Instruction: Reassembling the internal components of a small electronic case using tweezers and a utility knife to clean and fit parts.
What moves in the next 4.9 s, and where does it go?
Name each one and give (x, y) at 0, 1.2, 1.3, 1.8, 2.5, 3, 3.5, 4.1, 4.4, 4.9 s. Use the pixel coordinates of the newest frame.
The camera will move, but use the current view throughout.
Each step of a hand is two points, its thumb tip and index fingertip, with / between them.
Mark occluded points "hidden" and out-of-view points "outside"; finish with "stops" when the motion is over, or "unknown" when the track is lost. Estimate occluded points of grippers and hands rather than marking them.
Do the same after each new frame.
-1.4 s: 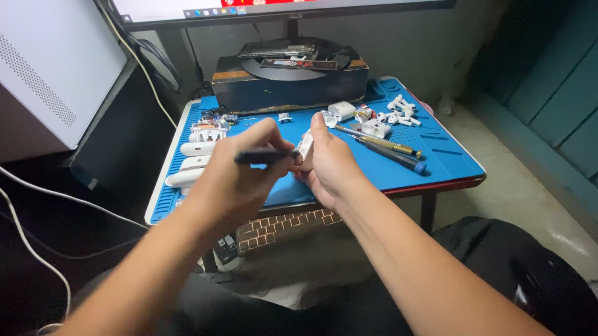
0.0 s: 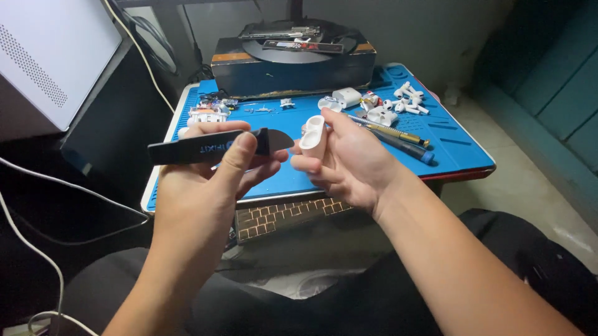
black iFixit pry knife: (221, 147) (254, 132) (257, 133) (257, 128) (247, 138) (252, 133) (255, 135) (256, 136) (261, 126) (260, 131)
white earbud charging case body: (314, 137) (315, 136) (313, 136) (309, 138) (302, 138) (316, 129) (314, 131) stops
left hand: (249, 139)/(247, 131) (285, 129)/(289, 124) (288, 130)/(291, 125) (289, 127)/(291, 131) (276, 135)/(282, 138) (281, 126)/(281, 127) (285, 129)/(279, 137) (287, 131)/(274, 139) (290, 125)/(284, 127) (284, 126)/(288, 128)
right hand: (319, 105)/(296, 151) (303, 115)/(299, 141) (303, 115)/(299, 140) (307, 111)/(306, 151) (314, 112)/(293, 130) (323, 107)/(310, 123) (320, 104)/(305, 127) (319, 106)/(304, 128) stops

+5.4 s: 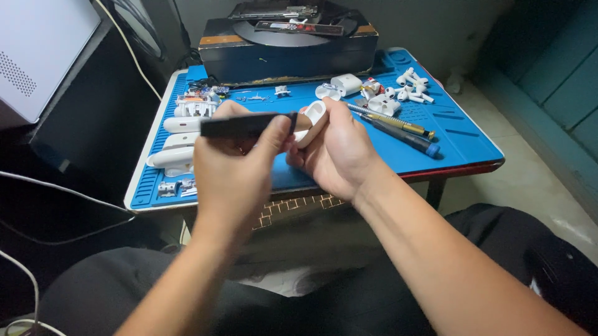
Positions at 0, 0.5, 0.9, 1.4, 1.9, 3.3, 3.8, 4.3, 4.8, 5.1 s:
black iFixit pry knife: (256, 125) (256, 122) (259, 123) (269, 137) (292, 131) (236, 124) (266, 126) (181, 120) (218, 123) (230, 129)
white earbud charging case body: (313, 123) (311, 125) (313, 125) (314, 121) (339, 119) (319, 130) (306, 135) (306, 129) (309, 128) (311, 128)
left hand: (288, 121)/(270, 130) (282, 115)/(276, 128) (283, 117)/(288, 133) (298, 129)/(283, 138) (278, 157)/(294, 110) (258, 141)/(268, 132) (299, 143)/(292, 134) (192, 99)/(224, 107) (262, 108)/(247, 105) (268, 107)/(249, 114)
right hand: (320, 96)/(303, 116) (316, 104)/(306, 119) (316, 105)/(308, 121) (324, 95)/(312, 122) (358, 95)/(331, 105) (320, 95)/(321, 86) (292, 117)/(272, 126) (308, 110)/(293, 129) (304, 107)/(302, 131) (308, 108)/(301, 130)

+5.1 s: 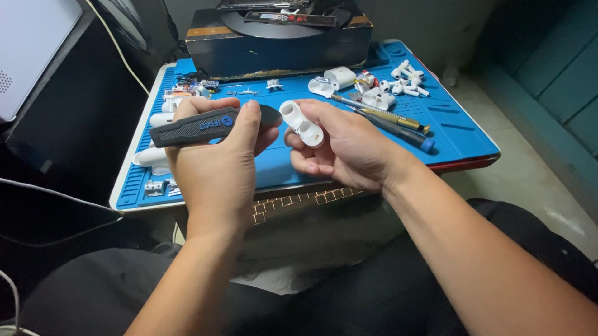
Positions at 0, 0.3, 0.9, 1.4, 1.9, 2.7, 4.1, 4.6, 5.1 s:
black iFixit pry knife: (216, 125) (221, 128) (235, 123) (238, 121) (257, 119) (243, 120) (270, 113) (255, 101) (254, 109)
white earbud charging case body: (302, 123) (303, 122) (306, 119) (305, 121) (310, 119) (318, 117) (323, 115) (327, 114) (331, 114)
left hand: (256, 102)/(236, 110) (256, 102)/(239, 111) (266, 99)/(251, 108) (267, 101)/(256, 108) (280, 95)/(269, 104) (275, 95)/(260, 101) (300, 89)/(284, 102) (290, 79)/(277, 89) (284, 85)/(268, 88)
right hand: (298, 102)/(291, 126) (298, 103)/(293, 125) (305, 94)/(300, 106) (301, 100)/(294, 107) (306, 94)/(308, 111) (316, 86)/(301, 122) (314, 87)/(323, 121) (317, 92)/(311, 116) (317, 89)/(312, 123)

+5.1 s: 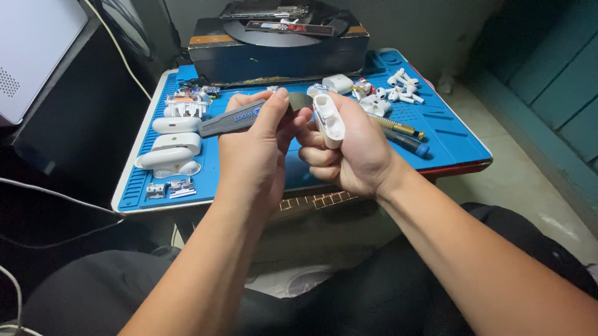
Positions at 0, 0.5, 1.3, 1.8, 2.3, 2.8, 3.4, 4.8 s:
black iFixit pry knife: (255, 114) (257, 118) (258, 125) (253, 126) (214, 125) (241, 100) (192, 109) (237, 129)
white earbud charging case body: (329, 119) (333, 120) (334, 121) (331, 121) (329, 118) (315, 125) stops
left hand: (284, 91)/(269, 94) (285, 94)/(272, 97) (285, 101)/(271, 104) (273, 100)/(264, 104) (239, 99)/(238, 102) (284, 100)/(275, 123) (196, 76)/(243, 108) (265, 136)/(256, 116)
right hand: (315, 95)/(311, 127) (318, 95)/(295, 131) (320, 99)/(300, 144) (317, 101)/(292, 132) (327, 86)/(314, 113) (311, 93)/(310, 141) (311, 94)/(294, 114) (305, 92)/(293, 121)

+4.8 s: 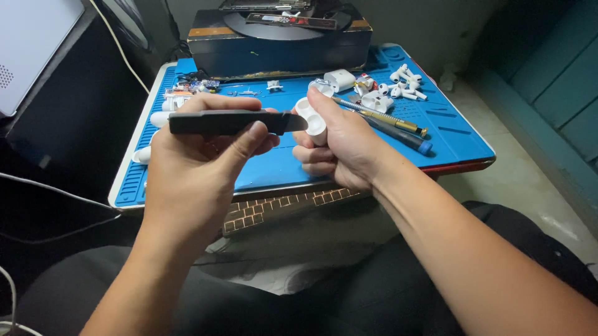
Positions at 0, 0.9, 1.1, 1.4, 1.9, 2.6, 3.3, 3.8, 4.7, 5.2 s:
black iFixit pry knife: (237, 122) (240, 102) (223, 112) (232, 137) (235, 139) (244, 131) (227, 132) (251, 127) (256, 130) (256, 125)
left hand: (266, 130)/(257, 109) (277, 120)/(269, 106) (238, 99)/(231, 99) (248, 116)/(241, 124) (257, 113)/(248, 131) (267, 104)/(252, 132) (257, 117)/(252, 118) (281, 106)/(278, 107) (285, 117)/(284, 122) (290, 124)/(286, 127)
right hand: (307, 86)/(294, 116) (306, 87)/(310, 136) (312, 84)/(296, 114) (309, 85)/(292, 116) (307, 86)/(291, 117) (313, 85)/(303, 115) (304, 96)/(304, 116) (311, 94)/(304, 118) stops

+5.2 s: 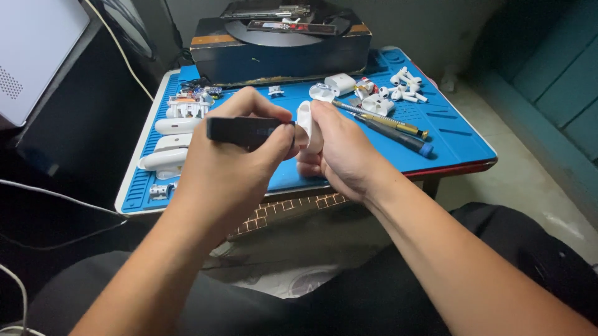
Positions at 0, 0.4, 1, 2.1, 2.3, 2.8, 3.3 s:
black iFixit pry knife: (259, 132) (266, 120) (297, 165) (327, 187) (332, 186) stops
white earbud charging case body: (309, 127) (309, 125) (310, 116) (326, 116) (330, 116) stops
left hand: (292, 130)/(288, 133) (296, 133)/(290, 123) (317, 144)/(296, 155) (344, 172)/(331, 160) (337, 156)/(331, 166) stops
right hand: (311, 103)/(310, 123) (315, 102)/(299, 111) (322, 102)/(308, 110) (342, 99)/(327, 114) (341, 100)/(341, 127) stops

